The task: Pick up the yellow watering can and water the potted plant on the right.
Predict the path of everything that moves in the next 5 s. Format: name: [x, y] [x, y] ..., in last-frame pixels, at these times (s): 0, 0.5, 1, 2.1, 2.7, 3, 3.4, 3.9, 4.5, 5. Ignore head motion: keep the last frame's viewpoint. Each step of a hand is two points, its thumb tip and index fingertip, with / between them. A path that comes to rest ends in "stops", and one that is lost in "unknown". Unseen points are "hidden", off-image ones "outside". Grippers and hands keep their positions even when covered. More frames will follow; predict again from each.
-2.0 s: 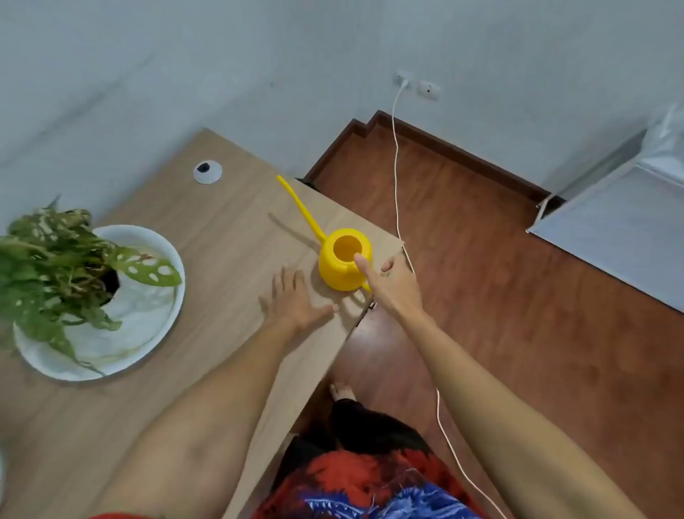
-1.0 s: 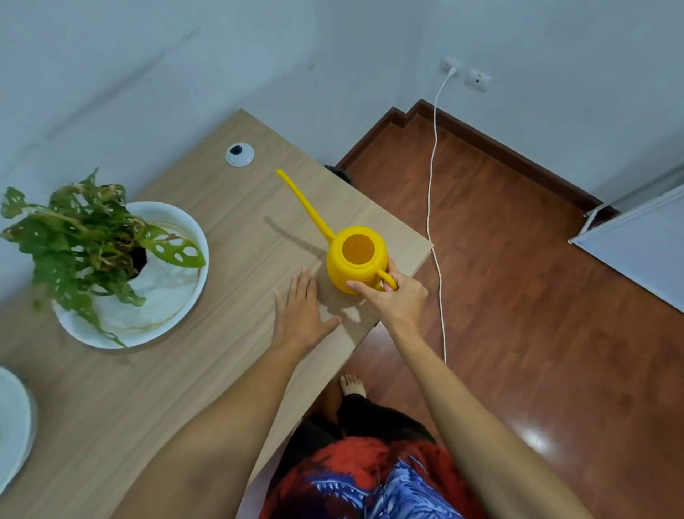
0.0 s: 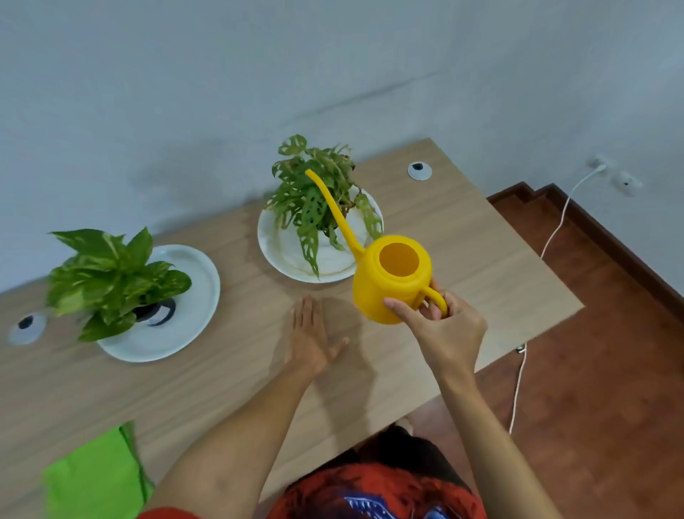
yellow watering can: [392, 278] [364, 273] [368, 266] [377, 274] [379, 275] [378, 276] [378, 276] [377, 275] [379, 254] [381, 239]
left hand: [351, 334]/[315, 301] [328, 343]/[277, 302] stops
right hand: [388, 299]/[420, 317] [363, 290]/[400, 317] [366, 280]/[396, 296] [371, 286]/[410, 297] [372, 287]/[413, 301] [370, 289]/[412, 302] [369, 288]/[413, 302] [367, 283]/[413, 296] [370, 257]/[421, 286] [373, 241]/[421, 270]

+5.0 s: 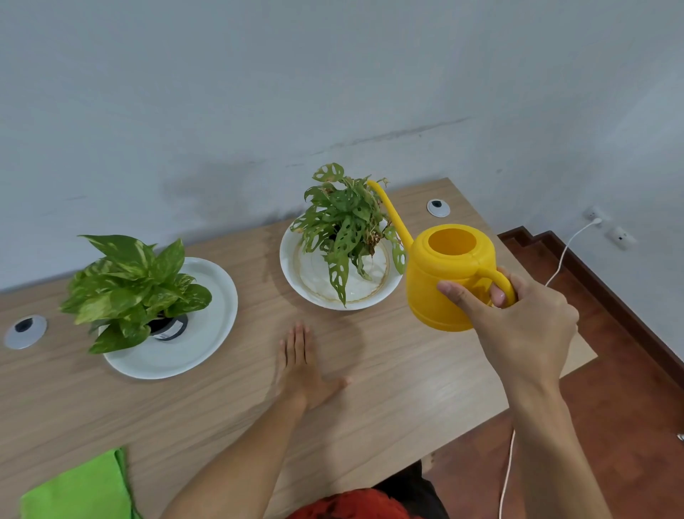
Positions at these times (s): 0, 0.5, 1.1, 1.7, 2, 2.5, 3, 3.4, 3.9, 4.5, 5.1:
yellow watering can: [450, 276] [441, 262] [422, 256] [408, 266] [407, 280] [423, 298] [440, 312] [454, 310] [467, 293] [460, 258] [442, 237]
right hand: [444, 277]/[489, 311] [432, 259]/[475, 290] [411, 256]/[465, 286] [396, 271]/[448, 296] [397, 287]/[441, 310] [413, 308]/[459, 334] [432, 322]/[474, 349] [450, 316]/[486, 338] [459, 294]/[507, 329] [449, 254]/[495, 288] [430, 233]/[486, 264]

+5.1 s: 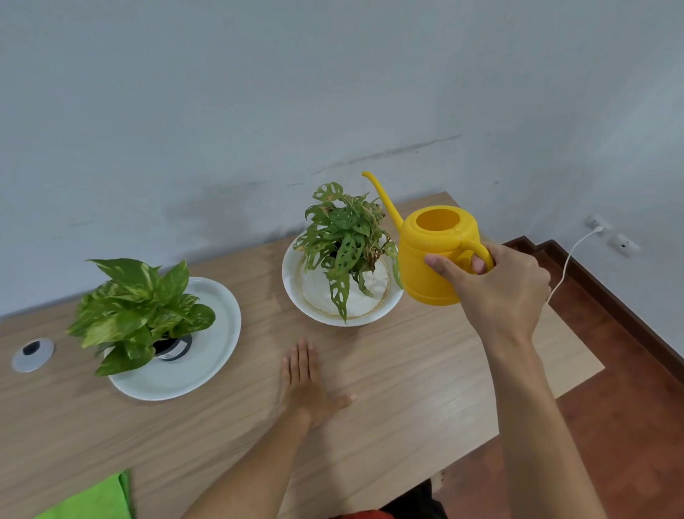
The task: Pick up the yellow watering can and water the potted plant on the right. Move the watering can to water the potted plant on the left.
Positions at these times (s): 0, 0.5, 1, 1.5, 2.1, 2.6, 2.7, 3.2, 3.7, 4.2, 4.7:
yellow watering can: [438, 255] [422, 257] [409, 275] [420, 300] [444, 315] [455, 298] [454, 294] [445, 278] [395, 289] [262, 332] [205, 368]
left hand: [356, 392]/[306, 344] [357, 391]/[305, 342] [356, 391]/[304, 342] [357, 390]/[305, 344] [358, 392]/[304, 344] [356, 391]/[305, 344] [354, 391]/[305, 344] [353, 392]/[305, 344] [325, 385]/[283, 349] [259, 418]/[202, 397] [251, 437]/[175, 423]
right hand: [426, 252]/[482, 281] [410, 255]/[464, 282] [398, 278]/[454, 303] [410, 307]/[458, 331] [436, 320]/[475, 341] [446, 298]/[491, 327] [444, 292]/[485, 316] [434, 276]/[482, 305] [392, 299]/[428, 313] [260, 345]/[326, 348] [202, 378]/[271, 365]

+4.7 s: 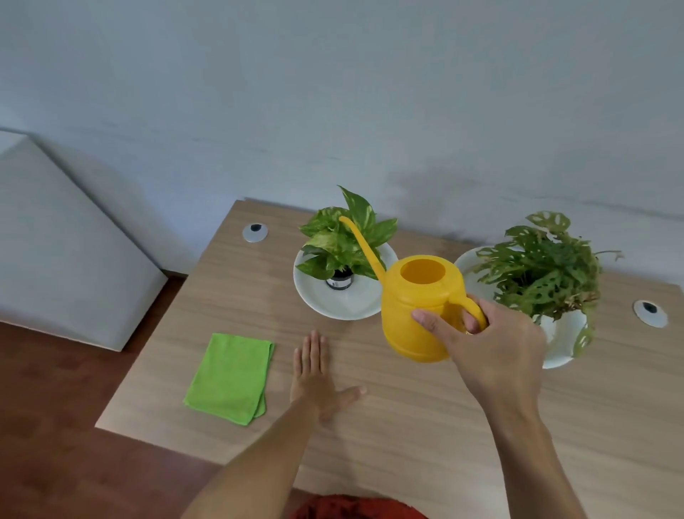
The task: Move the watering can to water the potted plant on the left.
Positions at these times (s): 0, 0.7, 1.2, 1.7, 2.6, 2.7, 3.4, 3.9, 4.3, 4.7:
yellow watering can: [422, 307] [427, 311] [436, 321] [448, 331] [445, 299] [442, 295] [425, 274] [418, 264] [416, 268] [417, 273]
right hand: [414, 313]/[481, 338] [417, 318]/[484, 344] [426, 328]/[496, 357] [438, 338]/[511, 371] [435, 303]/[503, 333] [432, 299]/[500, 328] [415, 273]/[477, 299] [409, 261]/[465, 285] [407, 268]/[465, 292] [408, 274]/[470, 297]

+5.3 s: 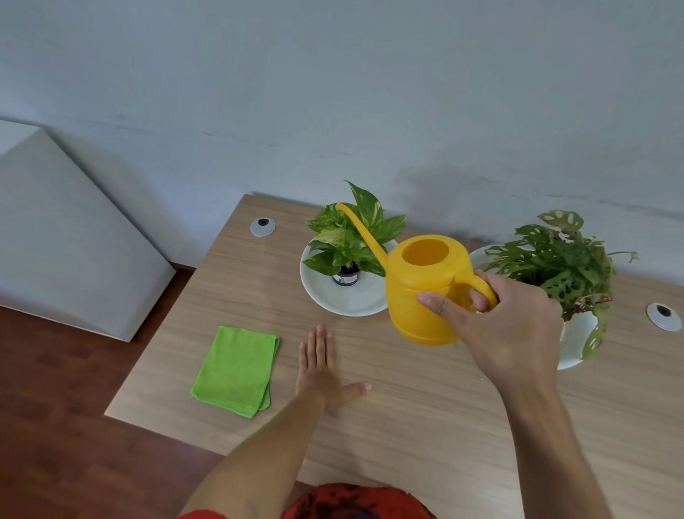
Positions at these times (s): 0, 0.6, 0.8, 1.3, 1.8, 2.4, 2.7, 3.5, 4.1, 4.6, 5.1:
yellow watering can: [429, 289] [432, 302] [437, 303] [450, 312] [459, 323] [471, 336] [471, 329] [473, 287] [452, 272] [446, 277] [501, 292]
left hand: [371, 384]/[324, 332] [371, 384]/[325, 331] [371, 384]/[325, 332] [372, 384]/[324, 332] [371, 382]/[324, 332] [371, 382]/[325, 332] [371, 383]/[325, 332] [372, 384]/[324, 332] [373, 384]/[324, 332] [371, 383]/[325, 332] [386, 384]/[349, 336]
right hand: [420, 292]/[488, 318] [424, 310]/[493, 335] [430, 312]/[499, 338] [447, 321]/[521, 352] [457, 333]/[530, 366] [474, 349]/[516, 354] [472, 338]/[516, 347] [465, 288]/[536, 317] [446, 270]/[517, 298] [455, 283]/[526, 318] [542, 313]/[598, 366]

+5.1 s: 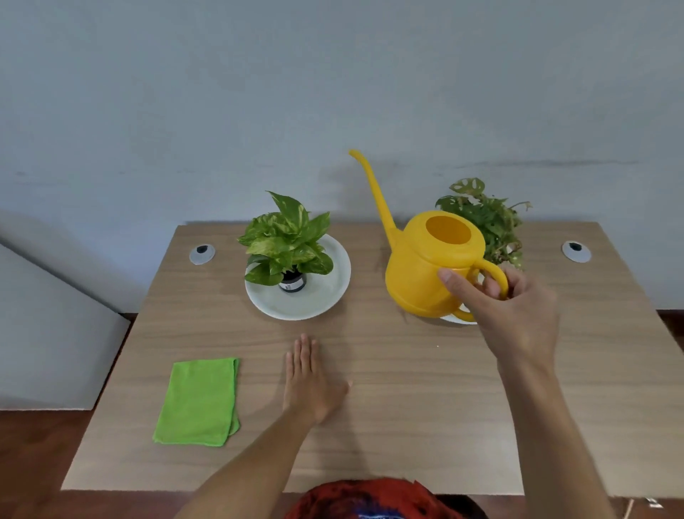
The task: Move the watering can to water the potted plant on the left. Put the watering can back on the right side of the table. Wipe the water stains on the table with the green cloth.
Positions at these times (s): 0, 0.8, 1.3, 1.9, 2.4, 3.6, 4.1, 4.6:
yellow watering can: [434, 263] [629, 366] [666, 425] [661, 432] [677, 425] stops
green cloth: [199, 401] [199, 401] [199, 401] [199, 401] [199, 401] [210, 397] [212, 397] [256, 364]
left hand: [349, 374]/[308, 338] [557, 428]/[509, 366] [624, 454]/[572, 381] [633, 461]/[580, 384] [568, 430]/[518, 379] [217, 397]/[213, 372] [226, 395]/[225, 367] [273, 363]/[266, 335]
right hand: [443, 271]/[497, 305] outside outside outside [641, 396]/[654, 392] [315, 388]/[340, 357] [321, 389]/[339, 360] [352, 402]/[367, 371]

